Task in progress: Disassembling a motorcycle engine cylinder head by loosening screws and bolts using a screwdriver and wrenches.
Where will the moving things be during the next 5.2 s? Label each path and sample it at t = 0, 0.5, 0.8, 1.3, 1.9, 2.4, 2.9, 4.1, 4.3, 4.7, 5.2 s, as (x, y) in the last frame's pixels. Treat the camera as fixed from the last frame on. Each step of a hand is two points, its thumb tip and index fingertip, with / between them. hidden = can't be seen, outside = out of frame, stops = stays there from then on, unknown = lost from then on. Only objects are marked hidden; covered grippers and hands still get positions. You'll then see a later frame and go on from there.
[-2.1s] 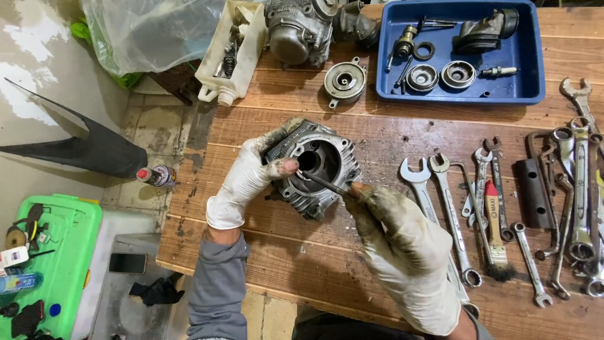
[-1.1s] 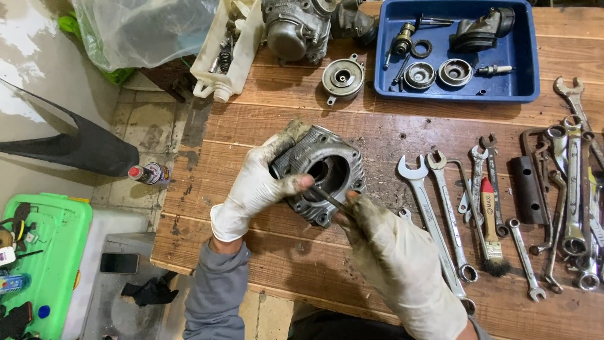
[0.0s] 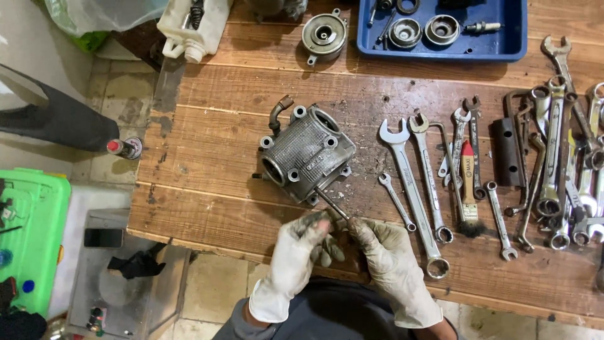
left hand: (327, 225)/(327, 232) (340, 209)/(335, 217) (340, 209)/(339, 210) (345, 213)/(339, 210) (345, 213)/(339, 203) (337, 209)/(343, 207) (334, 208)/(339, 205) (342, 211)/(335, 206) (336, 211)/(346, 209) (344, 210)/(337, 211) (309, 216)/(318, 212)
right hand: (353, 225)/(347, 247) (348, 242)/(357, 225) (360, 241)/(358, 232) (343, 240)/(346, 225) (351, 237)/(350, 220) (355, 237)/(351, 226) (354, 236)/(346, 225) (342, 241)/(353, 222) (353, 236)/(352, 233) (345, 236)/(348, 238) (348, 238)/(344, 232)

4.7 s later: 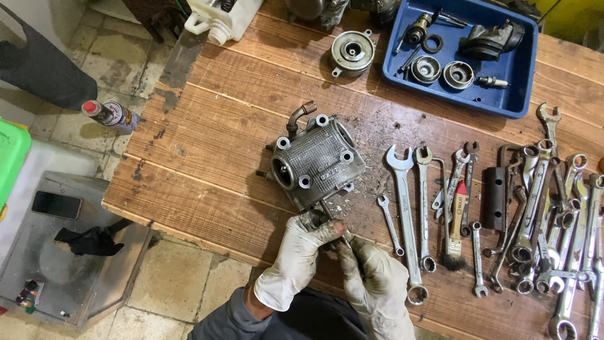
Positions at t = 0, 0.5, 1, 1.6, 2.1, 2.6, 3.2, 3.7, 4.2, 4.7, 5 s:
long steel bolt: (336, 227) (334, 224) (335, 226) (343, 237) (373, 249) (376, 263) (371, 263) (375, 257) (360, 259) stops
short steel rocker shaft pin: hidden hidden hidden (320, 200) (351, 202) (352, 216) (345, 218) (350, 212) (356, 208) stops
left hand: (344, 225)/(337, 225) (312, 225)/(320, 223) (335, 195)/(307, 140) (314, 180)/(306, 138) (321, 209)/(304, 194) (348, 223)/(346, 196) (358, 237)/(351, 202) (356, 227)/(347, 197) (358, 220)/(353, 206) (359, 221)/(352, 201) (362, 219)/(357, 203)
right hand: (345, 251)/(345, 254) (345, 254)/(340, 247) (351, 255)/(346, 245) (367, 277)/(368, 268) (398, 295)/(390, 292) (404, 307)/(385, 326) (382, 302)/(387, 281) (389, 292)/(393, 283) (384, 282)/(358, 275) (364, 302)/(369, 273) (369, 294)/(348, 277)

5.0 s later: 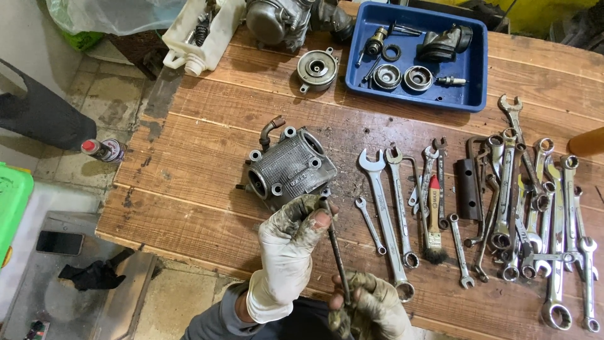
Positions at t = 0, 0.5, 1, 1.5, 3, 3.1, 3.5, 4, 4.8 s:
long steel bolt: (338, 260) (340, 260) (340, 261) (344, 262) (341, 241) (341, 243) (342, 245) (335, 249) (338, 252)
short steel rocker shaft pin: (326, 206) (334, 206) (345, 205) (355, 205) (328, 183) (326, 183) (331, 184) (333, 183) (347, 186)
left hand: (327, 217)/(323, 203) (335, 219)/(328, 202) (346, 217)/(341, 199) (354, 218)/(348, 201) (325, 191)/(324, 179) (326, 191)/(328, 182) (330, 191)/(330, 181) (331, 192)/(331, 181) (345, 195)/(344, 181)
right hand: (354, 293)/(334, 280) (361, 291)/(334, 276) (361, 289)/(334, 277) (356, 296)/(332, 279) (362, 272)/(342, 266) (364, 290)/(332, 283) (354, 297)/(343, 294) (345, 295)/(327, 293) (343, 297)/(317, 291)

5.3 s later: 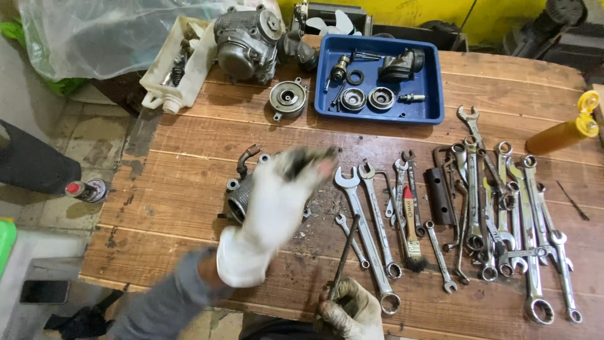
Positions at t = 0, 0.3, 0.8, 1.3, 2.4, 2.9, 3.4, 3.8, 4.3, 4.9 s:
grey metal cylinder head: (264, 194) (264, 194) (264, 194) (281, 195) (267, 191) (267, 190) (270, 194) (271, 195) (265, 197) (265, 197)
long steel bolt: (343, 257) (358, 261) (373, 258) (336, 258) (297, 210) (299, 209) (305, 224) (306, 239) (309, 240) (310, 243)
short steel rocker shaft pin: (330, 155) (329, 138) (328, 117) (326, 101) stops
left hand: (327, 161)/(333, 162) (339, 92)/(330, 97) (341, 85)/(329, 81) (306, 241)/(296, 167) (264, 198)/(265, 150) (265, 199)/(266, 151) (271, 214)/(274, 166) (278, 226)/(281, 177) (294, 256)/(297, 244) (307, 236)/(305, 238)
right hand: (322, 306)/(331, 303) (336, 304)/(341, 302) (362, 303)/(365, 296) (352, 299)/(344, 295) (321, 240)/(310, 246) (323, 235)/(309, 239) (324, 249)/(311, 260) (318, 269)/(312, 263) (325, 270)/(334, 255) (320, 277)/(331, 255)

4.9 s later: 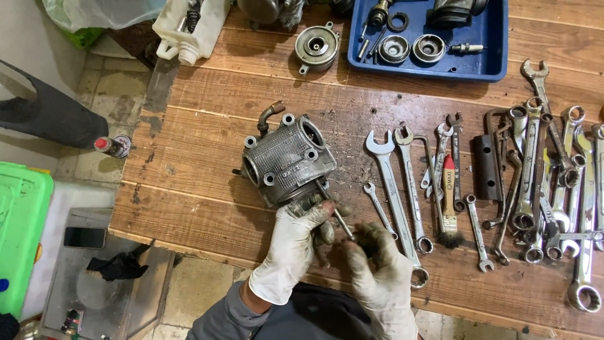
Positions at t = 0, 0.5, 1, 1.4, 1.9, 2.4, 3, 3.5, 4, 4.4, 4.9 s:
grey metal cylinder head: (288, 161) (288, 161) (288, 161) (288, 161) (288, 161) (288, 161) (288, 161) (288, 161) (288, 161) (288, 162) (323, 150)
left hand: (332, 204)/(329, 206) (338, 210)/(329, 195) (332, 209)/(338, 204) (339, 211)/(332, 199) (337, 210)/(333, 205) (337, 210)/(326, 198) (337, 210)/(337, 209) (338, 214)/(337, 203) (336, 216)/(331, 209) (289, 212)/(247, 174) (291, 178)/(286, 138)
right hand: (345, 247)/(357, 225) (342, 242)/(347, 227) (346, 238)/(345, 230) (346, 239)/(349, 227) (344, 238)/(345, 227) (338, 240)/(344, 227) (349, 237)/(346, 222) (349, 236)/(345, 226) (345, 241)/(348, 223) (346, 240)/(345, 232) (323, 250)/(331, 240)

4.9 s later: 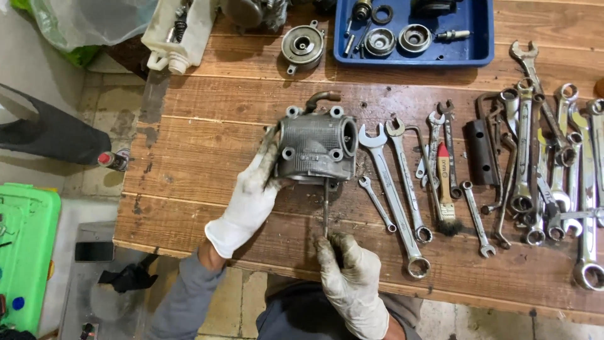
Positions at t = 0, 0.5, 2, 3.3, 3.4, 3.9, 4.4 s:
grey metal cylinder head: (316, 146) (323, 140) (313, 130) (311, 127) (310, 126) (308, 127) (317, 128)
long steel bolt: (326, 209) (323, 205) (287, 184) (286, 186) (285, 186) (279, 196) (293, 188)
medium-large silver combination wrench: (409, 179) (409, 179) (412, 183) (421, 179) (416, 178) (304, 185) (295, 206)
left hand: (288, 177)/(278, 137) (296, 171)/(273, 133) (269, 207)/(274, 214) (265, 211)/(279, 215) (261, 211)/(279, 214) (261, 212)/(277, 220) (268, 218)/(277, 216)
right hand: (322, 245)/(330, 235) (314, 244)/(320, 230) (403, 250)/(418, 216) (437, 221)/(439, 203) (419, 221)/(425, 212) (321, 227)/(324, 215) (313, 228)/(313, 218)

